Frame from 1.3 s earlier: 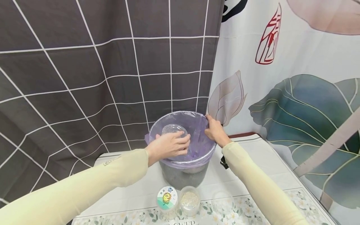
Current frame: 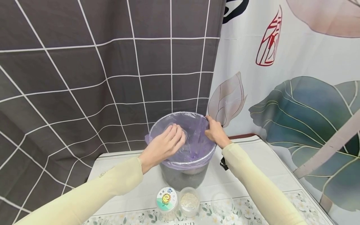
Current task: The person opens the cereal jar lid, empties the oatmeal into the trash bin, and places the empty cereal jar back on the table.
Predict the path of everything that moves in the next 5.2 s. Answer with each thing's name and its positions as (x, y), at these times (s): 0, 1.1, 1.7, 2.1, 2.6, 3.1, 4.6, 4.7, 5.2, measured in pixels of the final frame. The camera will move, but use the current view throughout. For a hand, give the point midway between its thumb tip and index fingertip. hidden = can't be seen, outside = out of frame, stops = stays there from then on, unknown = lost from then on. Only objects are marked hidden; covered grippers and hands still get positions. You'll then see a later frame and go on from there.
empty clear plastic jar: (175, 134) (165, 133) (160, 133) (155, 135) (144, 138) (137, 142) (134, 155) (134, 155) (134, 161)
left hand: (181, 136) (165, 129) (161, 133) (156, 134) (147, 138) (139, 143) (136, 156) (137, 157) (137, 162)

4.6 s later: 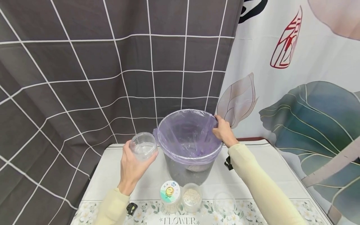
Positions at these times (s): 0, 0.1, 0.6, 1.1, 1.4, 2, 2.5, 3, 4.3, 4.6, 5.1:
empty clear plastic jar: (143, 147) (144, 148) (143, 153) (144, 158) (145, 160) (145, 163) (145, 167) (144, 172) (150, 183) (150, 185) (150, 187)
left hand: (145, 148) (146, 149) (145, 154) (146, 159) (147, 161) (148, 164) (147, 169) (145, 174) (151, 185) (152, 187) (152, 189)

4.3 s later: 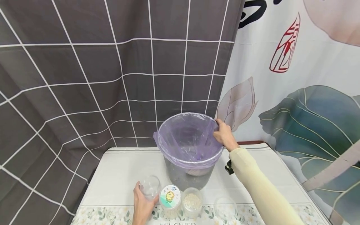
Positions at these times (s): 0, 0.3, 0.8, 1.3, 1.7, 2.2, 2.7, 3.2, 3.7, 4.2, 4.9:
left hand: (151, 189) (152, 192) (152, 193) (152, 194) (152, 194) (153, 195) (152, 195) (152, 195) (151, 199) (155, 191) (190, 196)
right hand: (219, 125) (219, 125) (219, 126) (219, 125) (219, 126) (217, 123) (222, 118) (231, 131) (229, 156) (210, 178) (191, 201)

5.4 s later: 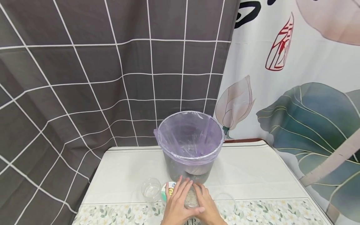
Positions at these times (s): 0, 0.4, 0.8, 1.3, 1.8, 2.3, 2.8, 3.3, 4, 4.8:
clear jar of oatmeal: (191, 198) (194, 196) (195, 195) (195, 193) (193, 191) (193, 193) (193, 194) (193, 197) (192, 202) (190, 206)
clear oatmeal jar lid: (192, 195) (195, 193) (197, 191) (198, 189) (199, 187) (201, 188) (201, 188) (199, 192) (198, 197) (195, 202)
left hand: (200, 196) (198, 198) (198, 197) (197, 190) (196, 187) (196, 187) (197, 188) (200, 195) (200, 204) (198, 209)
right hand: (191, 196) (194, 192) (195, 189) (196, 186) (194, 179) (197, 181) (197, 181) (193, 188) (188, 198) (188, 204)

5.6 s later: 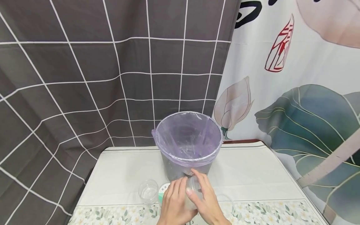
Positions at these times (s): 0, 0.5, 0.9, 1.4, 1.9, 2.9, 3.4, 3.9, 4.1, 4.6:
clear jar of oatmeal: (188, 196) (188, 196) (188, 197) (188, 199) (188, 203) (186, 209) (185, 209) (185, 210) (185, 210) (182, 207)
clear oatmeal jar lid: (196, 188) (196, 188) (196, 190) (195, 193) (194, 197) (193, 204) (191, 204) (193, 204) (195, 203) (202, 191)
left hand: (195, 194) (189, 192) (192, 193) (194, 198) (195, 203) (195, 212) (192, 214) (193, 214) (194, 215) (189, 210)
right hand: (191, 180) (190, 181) (191, 182) (189, 187) (188, 191) (186, 202) (185, 206) (185, 206) (187, 204) (195, 191)

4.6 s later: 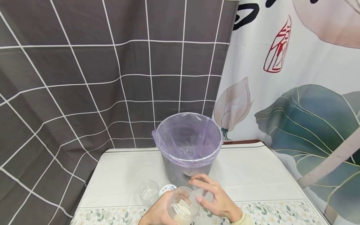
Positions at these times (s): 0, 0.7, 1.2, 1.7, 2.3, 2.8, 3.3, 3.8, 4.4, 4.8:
clear jar of oatmeal: (183, 207) (178, 201) (171, 191) (169, 189) (166, 184) (163, 181) (156, 178) (154, 175) (153, 169) (154, 165)
clear oatmeal jar lid: (202, 191) (216, 182) (218, 178) (218, 179) (219, 182) (220, 182) (224, 184) stops
left hand: (189, 211) (185, 204) (177, 194) (175, 190) (171, 185) (167, 182) (161, 178) (157, 174) (156, 169) (156, 165)
right hand: (195, 191) (212, 178) (216, 174) (217, 175) (219, 180) (219, 181) (222, 172) (225, 147) (225, 124) (217, 118)

